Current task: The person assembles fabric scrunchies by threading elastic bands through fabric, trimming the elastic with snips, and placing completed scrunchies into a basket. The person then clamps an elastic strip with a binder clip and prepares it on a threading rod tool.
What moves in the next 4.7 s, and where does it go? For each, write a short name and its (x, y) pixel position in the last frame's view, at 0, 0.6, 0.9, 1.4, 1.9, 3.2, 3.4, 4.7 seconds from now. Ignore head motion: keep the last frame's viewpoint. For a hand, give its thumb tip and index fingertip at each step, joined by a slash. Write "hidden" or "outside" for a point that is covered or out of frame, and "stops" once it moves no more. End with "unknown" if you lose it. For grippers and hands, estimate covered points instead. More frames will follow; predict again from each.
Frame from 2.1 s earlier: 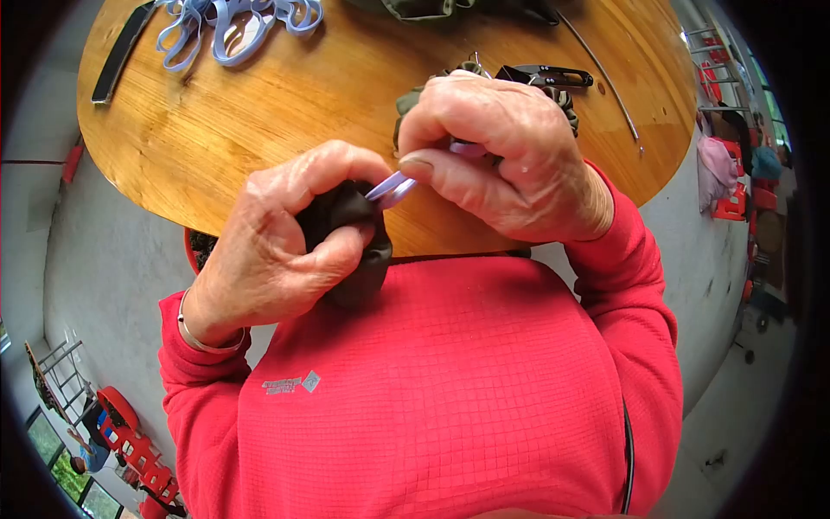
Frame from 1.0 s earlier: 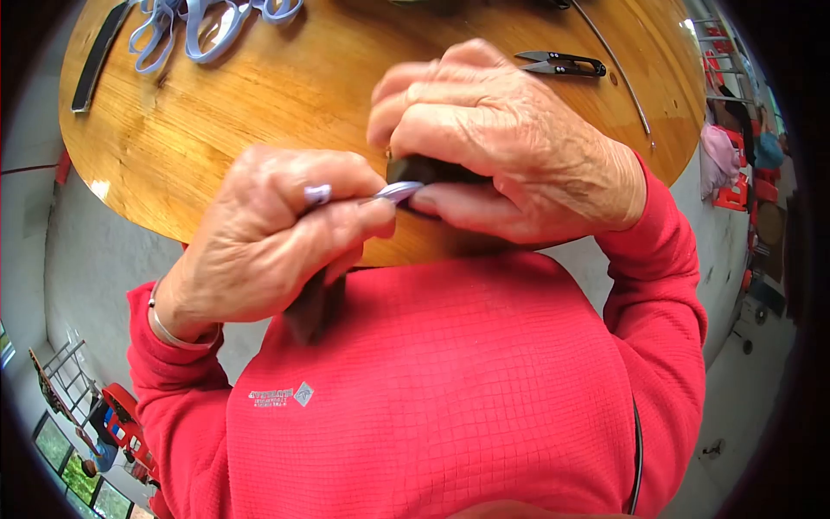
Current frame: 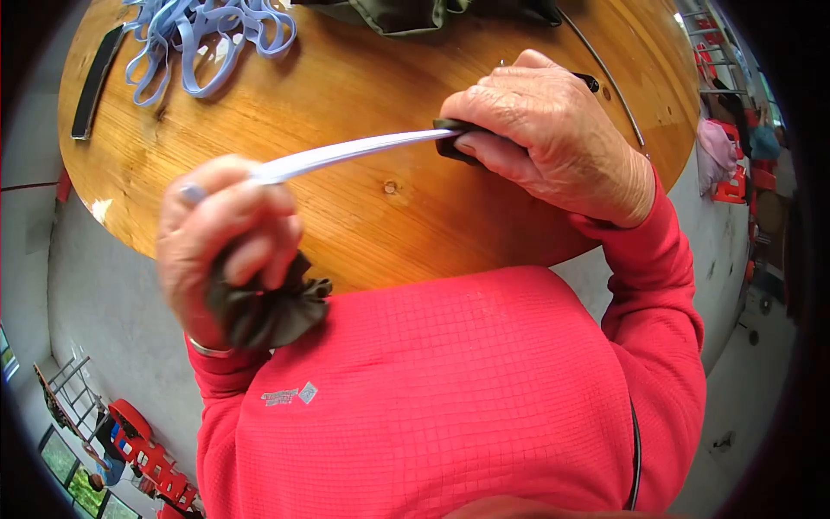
olive green fabric scrunchie: (270, 301) (328, 298) (337, 301) (322, 309) (343, 287) (402, 405) (343, 352) (410, 342)
olive green fabric scrunchie: (459, 140) hidden hidden hidden hidden hidden hidden (515, 163)
light blue elastic strip: (350, 149) (398, 189) (402, 252) (411, 263) (388, 227) (416, 311) (418, 255) (427, 226)
left hand: (236, 183)/(267, 204) (374, 206)/(377, 202) (384, 272)/(377, 265) (349, 312)/(349, 299) (369, 244)/(361, 249) (401, 391)/(414, 382) (357, 332)/(367, 338) (433, 271)/(449, 294)
right hand: (460, 141)/(473, 130) (418, 207)/(400, 177) (440, 262)/(439, 229) (484, 230)/(495, 218) (419, 227)/(390, 196) (451, 261)/(455, 261) (493, 208)/(498, 205) (474, 291)/(491, 261)

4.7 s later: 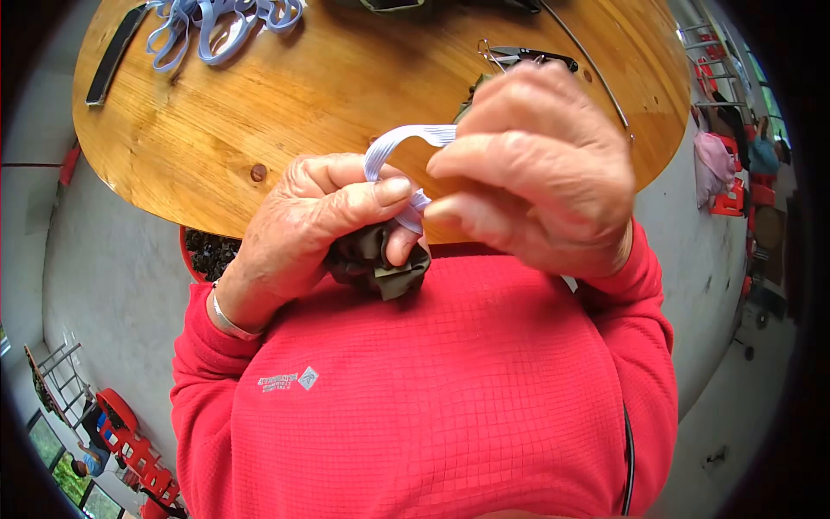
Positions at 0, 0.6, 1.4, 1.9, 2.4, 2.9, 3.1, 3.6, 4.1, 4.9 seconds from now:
olive green fabric scrunchie: (379, 259) (406, 288) (409, 269) (421, 255) (422, 261) (419, 267) (409, 266) (413, 277) (413, 274) (411, 281)
light blue elastic strip: (396, 138) (429, 174) (421, 178) (428, 167) (431, 172) (440, 180) (439, 191) (449, 212) (462, 230) (446, 216)
left hand: (401, 181)/(420, 215) (418, 240)/(429, 220) (409, 242)/(419, 216) (399, 204)/(414, 190) (415, 206)/(424, 192) (426, 205)/(437, 197) (444, 251)/(441, 221) (438, 262)/(439, 245) (447, 304)/(454, 270) (412, 241)/(425, 244)
right hand: (443, 205)/(452, 159) (461, 264)/(466, 248) (451, 228)/(454, 232) (438, 221)/(445, 221) (448, 217)/(440, 175) (457, 229)/(467, 227) (461, 235)/(470, 239) (469, 259)/(475, 261) (481, 281)/(486, 285) (476, 279)/(481, 277)

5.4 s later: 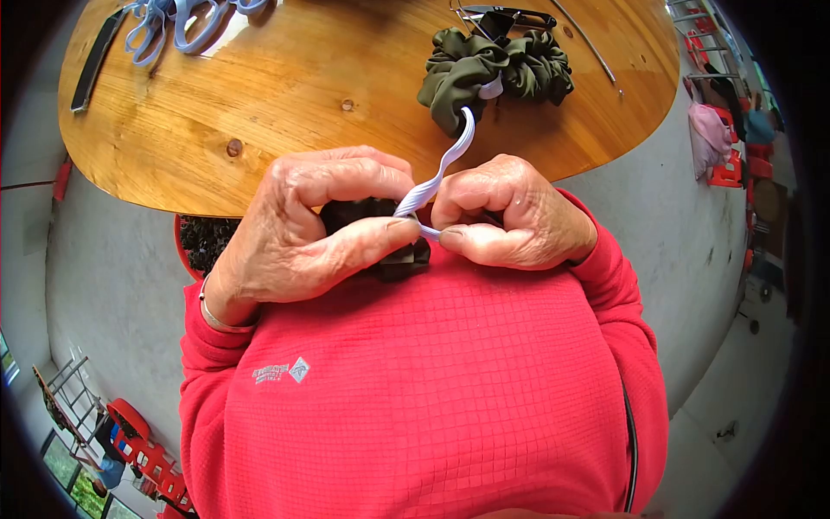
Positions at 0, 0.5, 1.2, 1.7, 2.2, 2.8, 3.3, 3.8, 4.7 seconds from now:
olive green fabric scrunchie: (379, 236) (384, 237) (383, 244) (248, 98) (288, 19) (288, 19) outside (369, 26) (369, 26)
olive green fabric scrunchie: (459, 75) (459, 75) (436, 37) (389, 99) (347, 158) (355, 140) (410, 178) stops
light blue elastic strip: (431, 186) (370, 126) (378, 98) (351, 58) (337, 102) (299, 111) (313, 44) (306, 95) (337, 152)
black thread snips: (516, 17) (516, 17) (516, 17) (516, 17) (516, 17) (516, 17) (516, 17) (512, 15) (517, 102)
left hand: (395, 230)/(417, 205) (364, 159)/(386, 164) (372, 135)/(382, 166) (295, 40)/(287, 30) (314, 89)/(335, 107) (287, 57)/(312, 56) (294, 12)/(336, 13) (283, 65)/(326, 44) (353, 82)/(380, 90)
right hand: (451, 239)/(456, 237) (452, 264)/(457, 265) (449, 156)/(442, 97) (396, 104)/(401, 82) (358, 159)/(361, 137) (379, 133)/(368, 81) outside (540, 41)/(542, 14) (536, 140)/(527, 118)

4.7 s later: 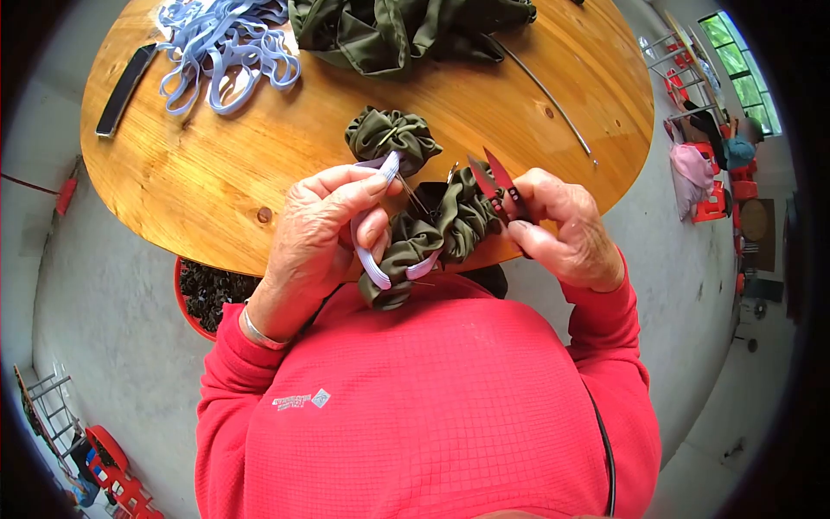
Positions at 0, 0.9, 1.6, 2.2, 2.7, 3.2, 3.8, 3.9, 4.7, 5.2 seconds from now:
olive green fabric scrunchie: (399, 259) (399, 259) (399, 259) (399, 259) (399, 259) (399, 259) (399, 259) (399, 259) (400, 251) (367, 232)
olive green fabric scrunchie: (467, 211) (467, 211) (467, 211) (467, 211) (467, 211) (467, 211) (467, 211) (467, 211) (467, 211) (471, 229)
light blue elastic strip: (363, 234) (377, 238) (387, 238) (392, 248) (395, 247) (395, 249) (401, 264) (401, 265) (360, 225) (315, 205)
black thread snips: (502, 192) (457, 193) (421, 166) (428, 163) (423, 168) (417, 169) (417, 169) (418, 170) (493, 109) (501, 114)
left hand: (378, 178)/(397, 185) (387, 178)/(406, 188) (406, 177)/(425, 179) (412, 171)/(432, 180) (413, 177)/(432, 183) (414, 177)/(433, 187) (414, 179)/(433, 188) (415, 179)/(432, 187) (335, 140)/(375, 141) (277, 131)/(316, 120)
right hand: (516, 222)/(509, 205) (488, 215)/(462, 194) (449, 168)/(448, 194) (456, 164)/(449, 197) (446, 154)/(442, 198) (434, 160)/(430, 197) (432, 165)/(430, 197) (432, 166)/(432, 198) (480, 113)/(495, 108) (412, 260)/(411, 223)

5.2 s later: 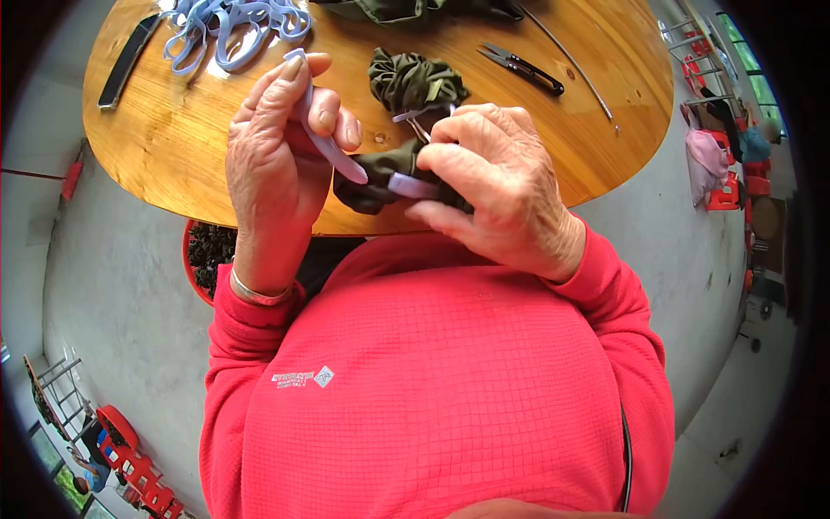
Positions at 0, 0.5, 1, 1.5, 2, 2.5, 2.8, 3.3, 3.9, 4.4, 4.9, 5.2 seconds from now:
olive green fabric scrunchie: (383, 179) (393, 153) (395, 181) (396, 222) (358, 236) (382, 223) (376, 221) (390, 213) (417, 211) (414, 176) (422, 182) (423, 177)
olive green fabric scrunchie: (505, 181) (505, 193) (505, 205) (527, 191) (544, 178) hidden hidden hidden hidden (509, 198) (494, 192) (491, 201)
light blue elastic strip: (327, 145) (371, 102) (387, 112) (434, 184) (441, 182) (423, 177) (423, 180) (433, 173) (448, 171) (454, 147) (431, 88) (442, 113)
black binder clip: hidden hidden hidden (461, 153) (489, 133) hidden hidden hidden hidden hidden hidden hidden
left hand: (286, 67)/(329, 57) (430, 183)/(420, 100) (406, 182)/(412, 154) (404, 201)/(414, 187) (361, 216)/(380, 198) (376, 211)/(401, 176) (389, 198)/(387, 174) (395, 210)/(381, 164) (435, 187)/(421, 144) (405, 207)/(402, 149) (402, 191)/(411, 142) (418, 199)/(413, 135)
right hand: (432, 209)/(433, 166) (429, 160)/(439, 134) (450, 167)/(456, 155) (470, 180)/(486, 173) (499, 162)/(504, 156) (457, 168)/(456, 152) (455, 174)/(454, 156) (455, 171)/(451, 147) (437, 191)/(423, 151) (446, 165)/(449, 145) (443, 188)/(413, 114) (455, 197)/(412, 137)

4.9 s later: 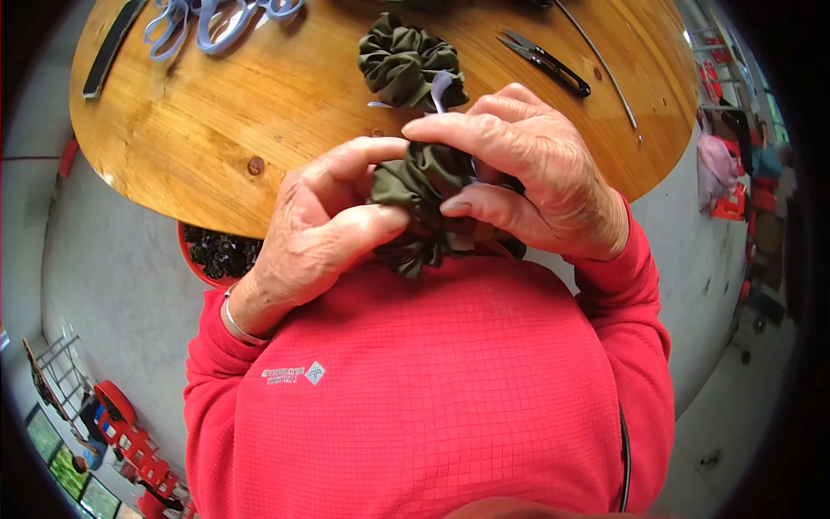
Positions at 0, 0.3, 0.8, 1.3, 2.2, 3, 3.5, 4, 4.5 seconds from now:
olive green fabric scrunchie: (423, 201) (424, 193) (412, 192) (405, 197) (410, 213) (404, 207) (397, 218) (385, 210) (357, 236)
olive green fabric scrunchie: (508, 241) (505, 244) hidden hidden (561, 152) hidden hidden hidden hidden
light blue elastic strip: (442, 91) (453, 121) (450, 121) (447, 123) (435, 129) (440, 169) (437, 171) (433, 175) (435, 196)
left hand: (399, 216)/(413, 152) (417, 222)/(416, 143) (394, 208)/(389, 124) (376, 224)/(379, 176) (412, 238)/(410, 164) (374, 211)/(376, 182) (360, 225)/(369, 188) (336, 213)/(342, 178) (284, 236)/(290, 207)
right hand: (447, 212)/(417, 124) (461, 220)/(414, 151) (456, 185)/(433, 158) (452, 184)/(435, 164) (430, 191)/(447, 185) (463, 173)/(446, 145) (460, 179)/(473, 166) (449, 189)/(443, 161) (449, 207)/(444, 190)

